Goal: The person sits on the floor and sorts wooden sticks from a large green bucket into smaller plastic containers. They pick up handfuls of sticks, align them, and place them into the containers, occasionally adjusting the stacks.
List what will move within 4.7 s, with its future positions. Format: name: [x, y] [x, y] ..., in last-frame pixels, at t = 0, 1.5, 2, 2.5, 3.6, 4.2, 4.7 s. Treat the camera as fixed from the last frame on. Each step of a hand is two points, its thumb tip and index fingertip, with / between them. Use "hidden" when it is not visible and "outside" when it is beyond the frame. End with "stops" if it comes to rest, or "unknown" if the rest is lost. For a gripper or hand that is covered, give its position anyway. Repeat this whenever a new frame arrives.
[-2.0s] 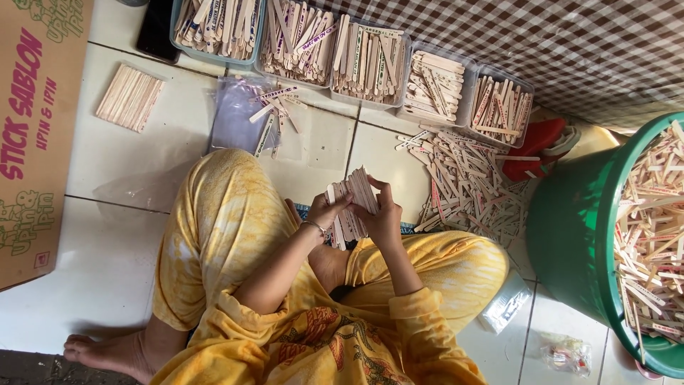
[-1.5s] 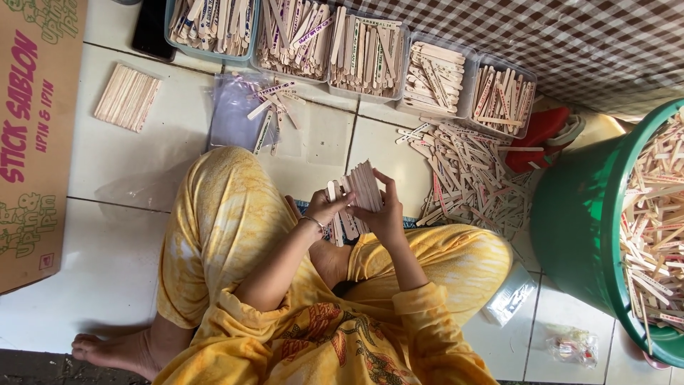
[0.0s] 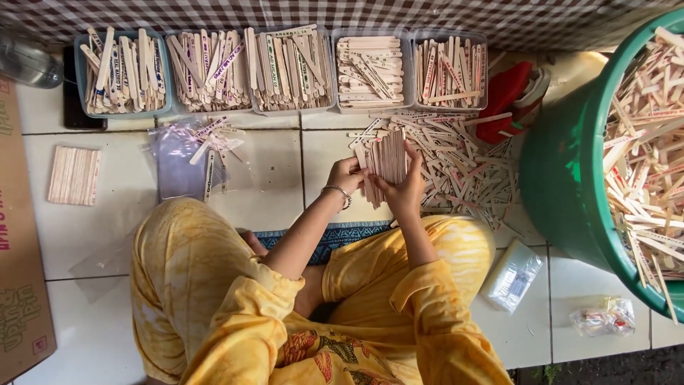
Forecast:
bundle of wooden sticks: [385, 163] [368, 169] [350, 176] [327, 185] [309, 187] stops
left hand: [370, 169]/[367, 169] [361, 176]/[354, 163] [341, 177]/[337, 167] [320, 179]/[317, 165] [317, 204]/[310, 169] [317, 209]/[314, 174] [314, 214]/[312, 174]
right hand: [366, 177]/[406, 142] [354, 190]/[387, 143] [338, 203]/[359, 149] [329, 218]/[331, 163] [318, 192]/[322, 159] [371, 183]/[373, 173] [327, 177]/[327, 157]

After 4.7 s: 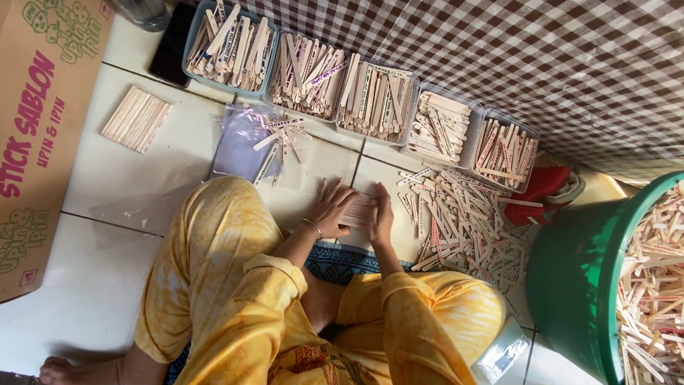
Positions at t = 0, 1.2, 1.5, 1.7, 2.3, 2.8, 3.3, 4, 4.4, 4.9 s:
bundle of wooden sticks: [354, 207] [374, 187] [379, 199] [379, 199] [384, 198] [355, 216] [361, 216] [364, 204] [356, 200] [345, 208]
small clear plastic bag: [310, 174] [309, 185] [307, 184] [307, 180] [311, 178] [310, 187] [311, 193] [324, 194] stops
left hand: [347, 231]/[359, 194] [330, 199]/[336, 188] [336, 196]/[335, 197] [332, 192]/[333, 195] [348, 201]/[341, 197] [339, 195]/[338, 192] [344, 203]/[340, 196] [343, 210]/[353, 207] [358, 222]/[364, 209] [346, 211]/[352, 196]
right hand: [375, 202]/[379, 184] [368, 209]/[386, 177] [372, 220]/[393, 193] [369, 222]/[393, 192] [376, 216]/[395, 193] [360, 241]/[366, 207] [361, 241]/[369, 209] [361, 225]/[375, 198] [354, 229]/[364, 200] [347, 229]/[354, 195]

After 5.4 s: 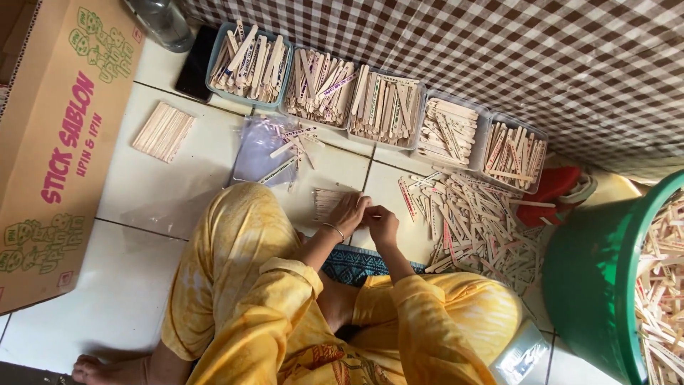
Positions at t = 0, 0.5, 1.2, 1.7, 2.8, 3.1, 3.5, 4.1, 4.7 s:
bundle of wooden sticks: [340, 207] [355, 203] stops
small clear plastic bag: [341, 207] [356, 203] stops
right hand: [363, 213]/[365, 211] [382, 203]/[383, 202] [387, 204]/[383, 206] [387, 212]/[385, 212] [425, 146]/[421, 142] [421, 149]/[417, 143] [427, 144]/[425, 141] [453, 122]/[457, 119] [483, 165]/[487, 165]

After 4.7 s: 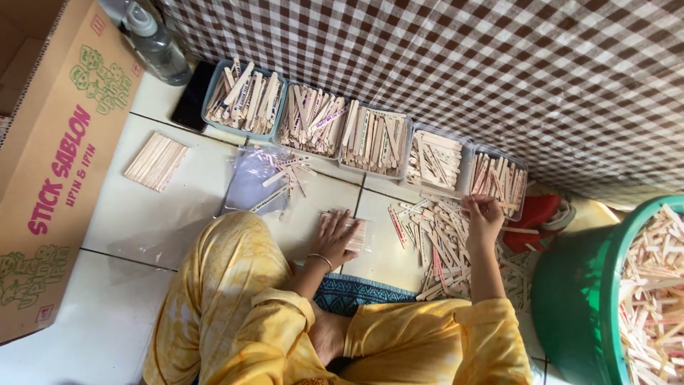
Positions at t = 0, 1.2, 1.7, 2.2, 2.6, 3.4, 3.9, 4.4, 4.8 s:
small clear plastic bag: [346, 233] [347, 237] [348, 237] [348, 235] [351, 235] [349, 234] [348, 231] [339, 223] [338, 222]
printed wooden stick: hidden hidden hidden hidden hidden hidden [516, 176] [384, 236] [377, 240]
left hand: [356, 255]/[359, 222] [355, 258]/[360, 226] [356, 258]/[361, 227] [357, 257]/[364, 224] [357, 258]/[365, 225] [355, 256]/[363, 224] [355, 252]/[357, 220] [350, 243]/[346, 210] [351, 242]/[346, 208]
right hand: [468, 198]/[472, 198] [413, 236]/[418, 226] [422, 234]/[424, 228] [428, 185]/[429, 181] [418, 170]/[423, 166] [494, 204]/[501, 195] [504, 182]/[506, 179] [395, 241]/[392, 237] [388, 244]/[386, 239]

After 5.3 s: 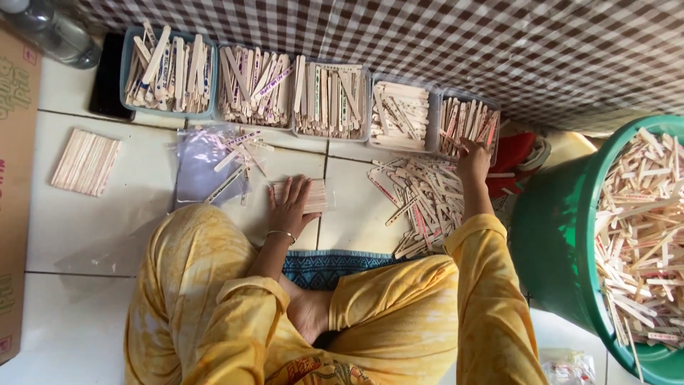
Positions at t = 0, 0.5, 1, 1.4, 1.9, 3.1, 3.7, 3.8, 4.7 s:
bundle of wooden sticks: [300, 196] [301, 195] [298, 195] [300, 196] [297, 198] [299, 200] [302, 206] [304, 207] [307, 208]
small clear plastic bag: [303, 196] [304, 195] [302, 196] [304, 196] [300, 197] [302, 199] [306, 206] [309, 207] [312, 208]
printed wooden stick: hidden [416, 141] [344, 202] [335, 209] hidden hidden hidden hidden hidden
left hand: [321, 215]/[309, 180] [320, 213]/[309, 178] [320, 214]/[308, 179] [319, 215]/[308, 179] [322, 213]/[309, 182] [324, 222]/[309, 182] [321, 226]/[312, 186] [322, 231]/[314, 188] [319, 216]/[317, 191]
right hand: [462, 148]/[462, 137] [417, 144]/[414, 144] [356, 198]/[353, 197] [349, 210]/[341, 201] [418, 137]/[421, 142] [463, 137]/[464, 134] [347, 218]/[348, 207] [345, 208]/[347, 200] [335, 198]/[343, 195]

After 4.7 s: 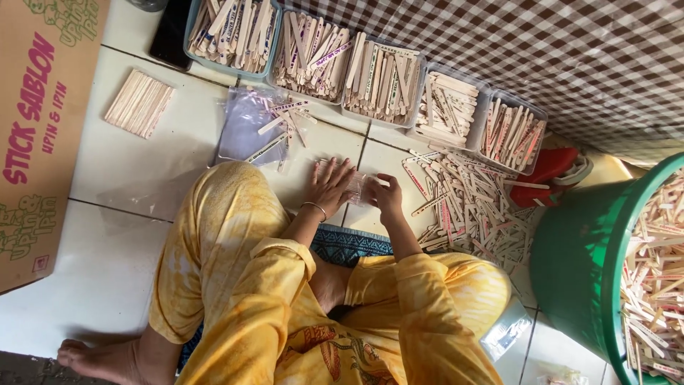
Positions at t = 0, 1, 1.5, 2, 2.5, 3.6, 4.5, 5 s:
printed wooden stick: [431, 203] [431, 203] [431, 203] [431, 203] [437, 198] [397, 188] [369, 196] [368, 201]
left hand: [352, 193]/[355, 168] [356, 200]/[350, 183] [351, 189]/[355, 166] [352, 190]/[362, 171] [351, 190]/[362, 172] [349, 185]/[350, 160] [351, 194]/[352, 163] [350, 196]/[353, 165]
right hand: [371, 178]/[378, 177] [377, 191]/[378, 171] [371, 181]/[379, 167] [435, 186]/[442, 176] [442, 193]/[447, 189] [399, 193]/[390, 186] [374, 199]/[369, 195] [373, 206]/[368, 204]

